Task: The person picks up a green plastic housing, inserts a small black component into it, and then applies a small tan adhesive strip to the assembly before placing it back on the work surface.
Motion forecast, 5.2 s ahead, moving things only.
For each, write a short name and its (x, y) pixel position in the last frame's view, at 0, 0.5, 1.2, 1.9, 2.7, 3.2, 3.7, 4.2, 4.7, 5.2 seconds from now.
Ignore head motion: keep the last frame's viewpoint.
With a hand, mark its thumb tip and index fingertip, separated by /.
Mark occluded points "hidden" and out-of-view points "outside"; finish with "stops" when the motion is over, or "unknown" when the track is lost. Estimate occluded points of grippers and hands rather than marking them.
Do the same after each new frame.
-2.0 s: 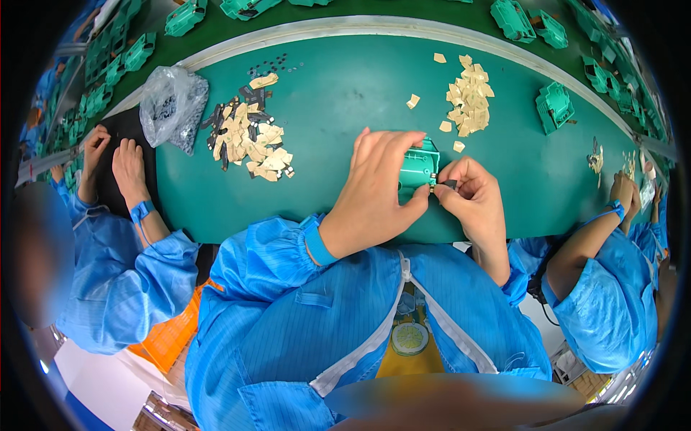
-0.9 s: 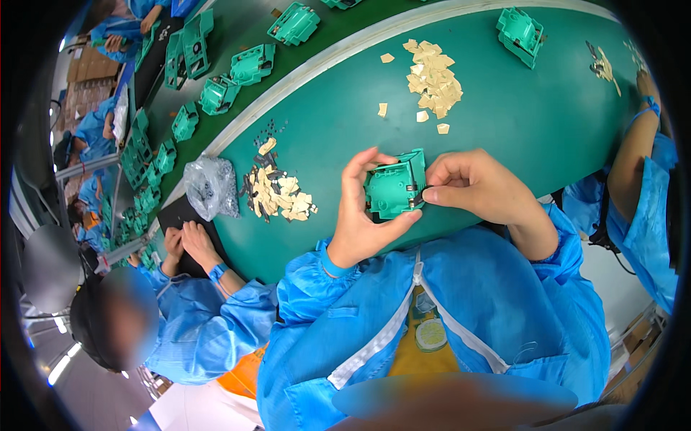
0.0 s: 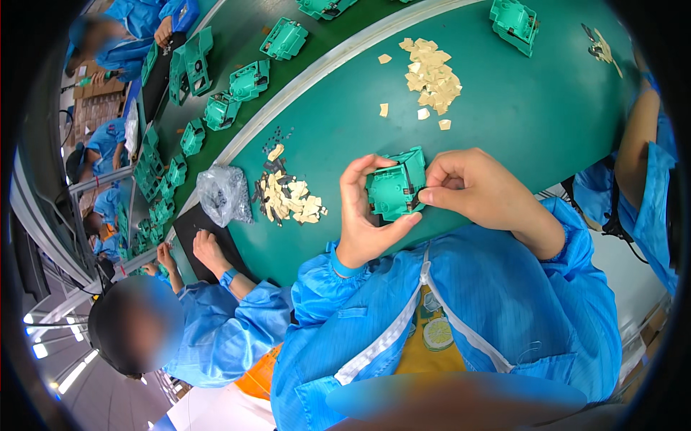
green plastic housing: (396, 185) (389, 185) outside outside stops
green plastic housing: (514, 24) (514, 24) (514, 24) (499, 119) (379, 169) (406, 158) stops
small black flat component: hidden hidden hidden hidden (275, 159) (305, 139) (402, 89) (400, 86) (414, 85) (442, 46)
tan adhesive backing strip: hidden hidden hidden hidden (274, 157) (304, 136) (348, 112) (400, 88) (417, 94) (396, 73)
left hand: (419, 218)/(370, 152) (420, 217)/(363, 148) (314, 197)/(269, 177) (276, 174)/(273, 174) (274, 166)/(272, 163) (300, 153)/(303, 143) (396, 95)/(381, 76) (390, 87)/(389, 82) (405, 90)/(401, 82) (389, 79)/(384, 74)
right hand: (425, 200)/(435, 197) (421, 189)/(427, 160) outside (487, 78)/(480, 79) (370, 136)/(369, 130) (370, 134)/(366, 125) (405, 90)/(400, 80) (409, 95)/(404, 81) (422, 83)/(420, 77) (452, 57)/(449, 55)

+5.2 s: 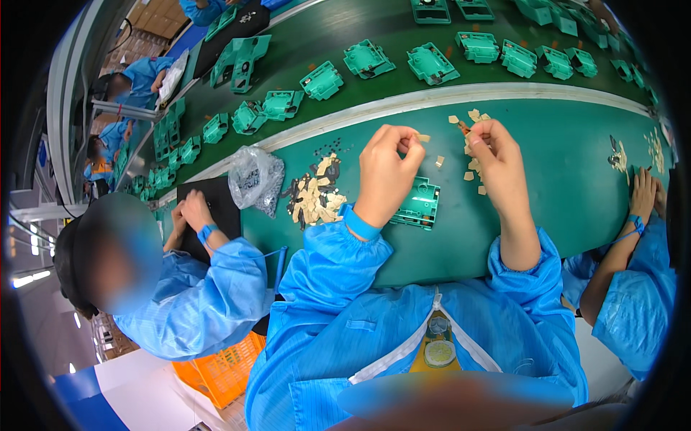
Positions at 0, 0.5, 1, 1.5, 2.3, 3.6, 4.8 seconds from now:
green plastic housing: (417, 204) (417, 204) (417, 204) (417, 204) (417, 204) (417, 204) (441, 209)
small black flat component: (464, 128) (456, 144) (457, 144) (462, 152) (469, 144) (501, 140) (490, 207)
left hand: (416, 141)/(414, 136) (445, 153)/(442, 145) (449, 155)/(450, 146) (452, 157)/(454, 152) (461, 155)/(463, 148) (472, 199)/(476, 153) (432, 233)/(405, 188)
right hand: (468, 138)/(467, 136) (463, 145)/(466, 134) (465, 150)/(464, 146) (470, 155)/(468, 149) (475, 154)/(476, 148) (504, 133)/(501, 145) (494, 215)/(488, 204)

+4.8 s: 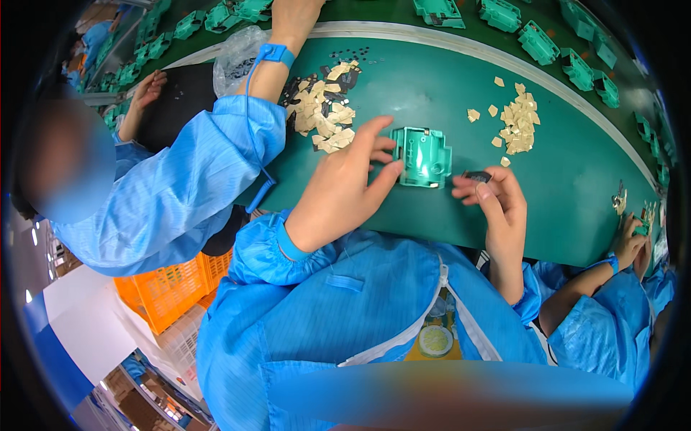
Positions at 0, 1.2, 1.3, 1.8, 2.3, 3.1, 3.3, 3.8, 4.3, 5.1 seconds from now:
green plastic housing: (421, 157) hidden hidden (433, 170) (431, 171) (418, 177) stops
small black flat component: (476, 177) (464, 183) (465, 182) (464, 182) (462, 182) (441, 187) (441, 195) (434, 198) (428, 204) (427, 205)
right hand: (477, 187)/(475, 173) (455, 189)/(459, 188) (454, 189)/(460, 188) (452, 187)/(459, 188) (452, 188)/(459, 189) (447, 184)/(452, 186) (449, 186)/(448, 184) (439, 198)/(440, 202) (437, 204)/(440, 206) (437, 206)/(441, 207)

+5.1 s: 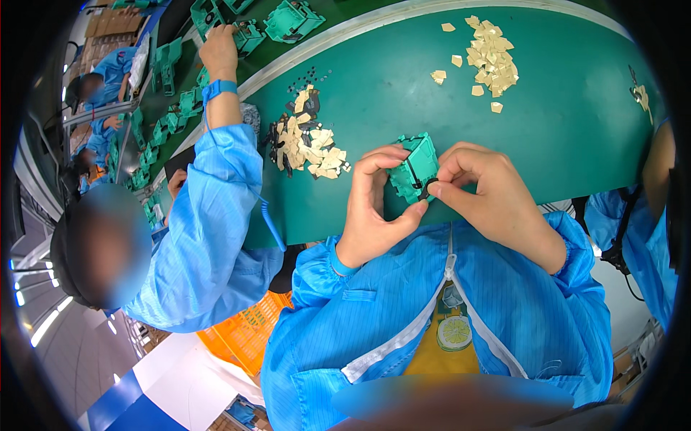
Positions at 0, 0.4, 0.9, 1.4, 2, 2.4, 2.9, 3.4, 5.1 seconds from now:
green plastic housing: (413, 169) (412, 162) (419, 98) outside outside stops
left hand: (422, 208)/(399, 159) (420, 203)/(390, 149) (434, 182)/(395, 125) (379, 169)/(354, 143) (449, 178)/(442, 153) (393, 185)/(379, 174) (479, 263)/(484, 270) (437, 295)/(422, 291) (328, 121)/(320, 105)
right hand: (436, 187)/(444, 186) (436, 169)/(443, 141) (462, 109)/(468, 75) outside unknown

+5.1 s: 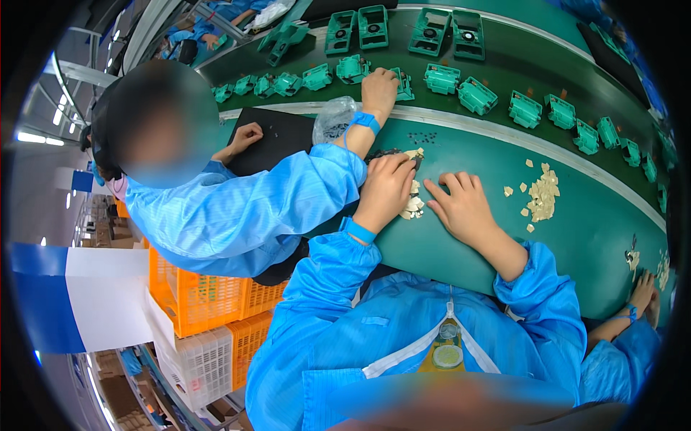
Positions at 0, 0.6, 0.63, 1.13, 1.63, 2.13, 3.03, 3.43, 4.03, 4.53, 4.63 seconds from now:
green plastic housing: (476, 96) (476, 96) (476, 96) (476, 96) (476, 96) (476, 96) (476, 96) (476, 96) (507, 100) (502, 78) (502, 78)
green plastic housing: (525, 109) (525, 109) (525, 109) (525, 109) (525, 109) (525, 109) (525, 109) (525, 109) (539, 102) (530, 89) (530, 89)
handful of tiny dark parts: hidden hidden hidden hidden hidden hidden hidden hidden (526, 215) (514, 199) (515, 200)
left hand: (412, 176)/(414, 162) (418, 185)/(419, 173) (417, 186)/(418, 174) (384, 175)/(384, 164) (355, 129)/(346, 124) (360, 124)/(358, 118) (344, 106)/(339, 115) (549, 212)/(539, 227) (531, 191)/(538, 201) (513, 173)/(533, 170) (515, 173)/(536, 172)
right hand: (433, 203)/(430, 182) (448, 166)/(446, 149) (452, 166)/(450, 149) (464, 170)/(464, 161) (501, 205)/(505, 205) (500, 205)/(504, 205) (517, 202)/(519, 201) (510, 153)/(513, 139) (518, 128)/(508, 103) (545, 184)/(548, 174) (542, 189)/(546, 182)

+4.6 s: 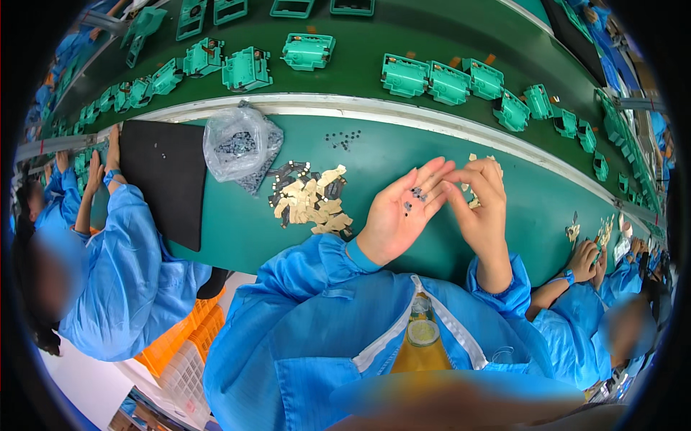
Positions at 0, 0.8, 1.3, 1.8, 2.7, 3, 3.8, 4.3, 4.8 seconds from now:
handful of tiny dark parts: (415, 197) (420, 200) (420, 200) (422, 201) (419, 201) (411, 200) (410, 195) (424, 210) (432, 213)
left hand: (413, 169)/(441, 159) (418, 169)/(447, 162) (415, 168)/(447, 162) (417, 170)/(449, 162) (412, 171)/(442, 162) (400, 175)/(416, 187) (392, 165)/(429, 153) (411, 168)/(452, 164) (424, 174)/(462, 174)
right hand: (449, 187)/(454, 181) (454, 183)/(457, 180) (455, 188)/(458, 183) (448, 197)/(453, 191) (445, 182)/(449, 177) (392, 135)/(396, 133) (445, 152)/(449, 145) (436, 197)/(441, 191) (446, 200)/(450, 196)

